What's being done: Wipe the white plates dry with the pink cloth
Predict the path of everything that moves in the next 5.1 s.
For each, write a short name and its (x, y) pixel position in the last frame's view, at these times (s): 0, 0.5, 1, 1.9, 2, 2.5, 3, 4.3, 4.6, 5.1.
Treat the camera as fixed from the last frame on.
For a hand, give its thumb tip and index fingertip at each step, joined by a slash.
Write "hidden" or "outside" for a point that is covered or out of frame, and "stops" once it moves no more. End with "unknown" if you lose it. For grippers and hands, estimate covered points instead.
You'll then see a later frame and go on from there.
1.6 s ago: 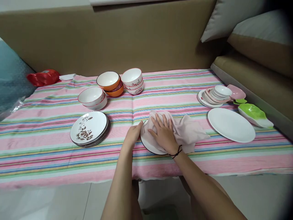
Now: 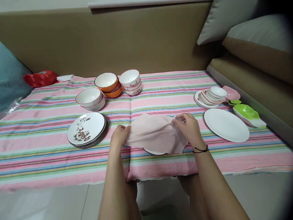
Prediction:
white floral plate with dark rim: (157, 139) (157, 139) (157, 139) (157, 139) (157, 139) (157, 139) (157, 139) (157, 139) (157, 131) (158, 131)
pink cloth: (157, 133) (157, 134) (159, 136) (160, 136) (160, 136) (160, 136) (158, 136) (173, 130) (174, 127) (171, 128)
left hand: (130, 126)/(127, 129) (138, 136)/(129, 124) (131, 129)/(127, 120) (137, 124)/(136, 117) (136, 127)/(140, 120) (133, 125)/(135, 119) (140, 128)/(138, 124) (140, 125)/(140, 122) (143, 124)/(143, 130) (146, 124)/(143, 130)
right hand: (174, 120)/(176, 120) (174, 148)/(178, 149) (187, 140)/(187, 140) (171, 132)/(171, 127) (171, 132)/(171, 127) (169, 129)/(170, 125) (172, 127)/(169, 125) (190, 117)/(192, 113) (160, 126)/(154, 125) (152, 134)/(149, 136)

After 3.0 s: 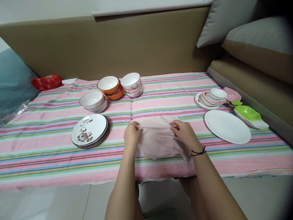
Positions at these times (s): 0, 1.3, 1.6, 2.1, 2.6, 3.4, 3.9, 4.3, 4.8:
white floral plate with dark rim: (157, 140) (157, 140) (158, 133) (158, 133) (159, 131) (168, 138) (161, 134) (147, 125) (158, 146)
pink cloth: (159, 137) (173, 131) (174, 128) (172, 130) (175, 130) (181, 131) (182, 136) (180, 137) (177, 139)
left hand: (141, 129)/(139, 125) (140, 126)/(141, 123) (143, 126)/(144, 131) (146, 125)/(144, 131) (144, 120)/(147, 126) (152, 122)/(160, 122) (143, 122)/(149, 124) (128, 119)/(136, 117) (148, 122)/(154, 128)
right hand: (172, 128)/(170, 127) (190, 119)/(192, 115) (160, 127)/(155, 127) (153, 135)/(150, 137) (149, 131)/(148, 120) (156, 120)/(154, 118) (173, 115)/(171, 124) unknown

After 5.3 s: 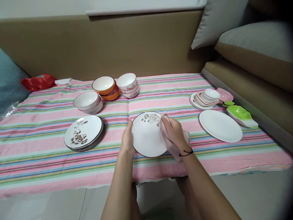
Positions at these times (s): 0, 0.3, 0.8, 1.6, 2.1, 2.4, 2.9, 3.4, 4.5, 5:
white floral plate with dark rim: (150, 134) (143, 125) (152, 141) (151, 137) (149, 136) (150, 136) (149, 137) (148, 137) (145, 128) (151, 132)
pink cloth: (173, 139) (171, 138) (173, 140) (172, 139) (171, 139) (170, 139) (170, 140) (170, 139) (162, 134) (166, 135)
left hand: (132, 120)/(142, 120) (123, 120)/(132, 116) (138, 121)/(146, 124) (136, 120)/(144, 121) (136, 119)/(144, 121) (137, 119)/(145, 121) (136, 120)/(145, 123) (134, 120)/(142, 122) (129, 119)/(141, 117) (135, 119)/(143, 119)
right hand: (164, 118)/(171, 127) (161, 121)/(166, 129) (165, 118)/(173, 126) (165, 119)/(169, 126) (164, 121)/(168, 125) (162, 121)/(168, 125) (162, 122)/(169, 126) (160, 121)/(165, 126) (140, 136)/(135, 129) (146, 128)/(145, 116)

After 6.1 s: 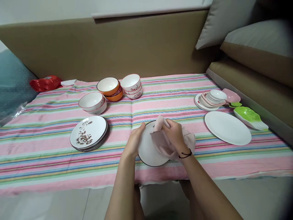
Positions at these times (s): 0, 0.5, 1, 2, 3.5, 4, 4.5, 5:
white floral plate with dark rim: (155, 144) (148, 127) (154, 138) (154, 137) (154, 139) (155, 134) (158, 136) (158, 134)
pink cloth: (170, 141) (173, 139) (174, 139) (172, 139) (173, 140) (173, 137) (171, 135) (173, 136)
left hand: (145, 123)/(152, 128) (128, 119)/(138, 116) (139, 120)/(148, 121) (138, 121)/(145, 121) (143, 121)/(148, 123) (140, 120)/(147, 120) (145, 121)/(149, 121) (144, 120)/(148, 119)
right hand: (162, 123)/(172, 129) (166, 122)/(170, 129) (169, 120)/(178, 128) (166, 120)/(167, 123) (168, 120)/(173, 126) (159, 127)/(159, 116) (148, 132)/(150, 119) (149, 132)/(153, 117)

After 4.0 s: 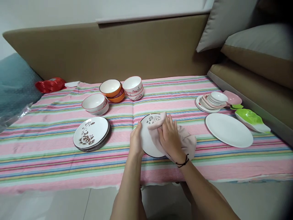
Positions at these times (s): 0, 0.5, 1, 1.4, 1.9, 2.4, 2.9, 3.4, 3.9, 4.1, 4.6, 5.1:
white floral plate with dark rim: (157, 135) (159, 137) (159, 136) (159, 137) (160, 137) (163, 133) (164, 135) stops
left hand: (142, 122)/(148, 121) (146, 122)/(150, 123) (145, 121)/(149, 120) (145, 122)/(150, 125) (146, 121)/(150, 123) (152, 120)/(156, 126) (157, 124)/(157, 135) (166, 129)/(169, 125) (156, 123)/(157, 134) (153, 122)/(153, 135) (156, 124)/(155, 137) (157, 124)/(160, 136)
right hand: (160, 128)/(160, 117) (149, 134)/(151, 120) (151, 133)/(154, 119) (150, 137)/(148, 124) (152, 135)/(154, 123) (162, 126)/(170, 111) (157, 127)/(162, 112) (171, 118)/(172, 112) (169, 120)/(166, 119) (167, 121)/(164, 121) (170, 117)/(168, 120) (170, 118)/(169, 121)

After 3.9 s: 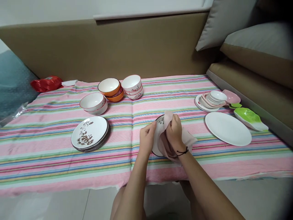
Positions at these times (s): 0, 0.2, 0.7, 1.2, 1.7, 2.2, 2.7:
left hand: (156, 122)/(157, 133) (153, 121)/(153, 134) (156, 123)/(155, 136) (157, 124)/(160, 135) (158, 124)/(160, 135) (159, 124)/(164, 133) (155, 123)/(164, 124)
right hand: (168, 119)/(166, 119) (166, 121)/(164, 120) (170, 116)/(168, 119) (170, 117)/(169, 120) (172, 117)/(171, 121) (172, 117)/(174, 123) (169, 118)/(167, 116)

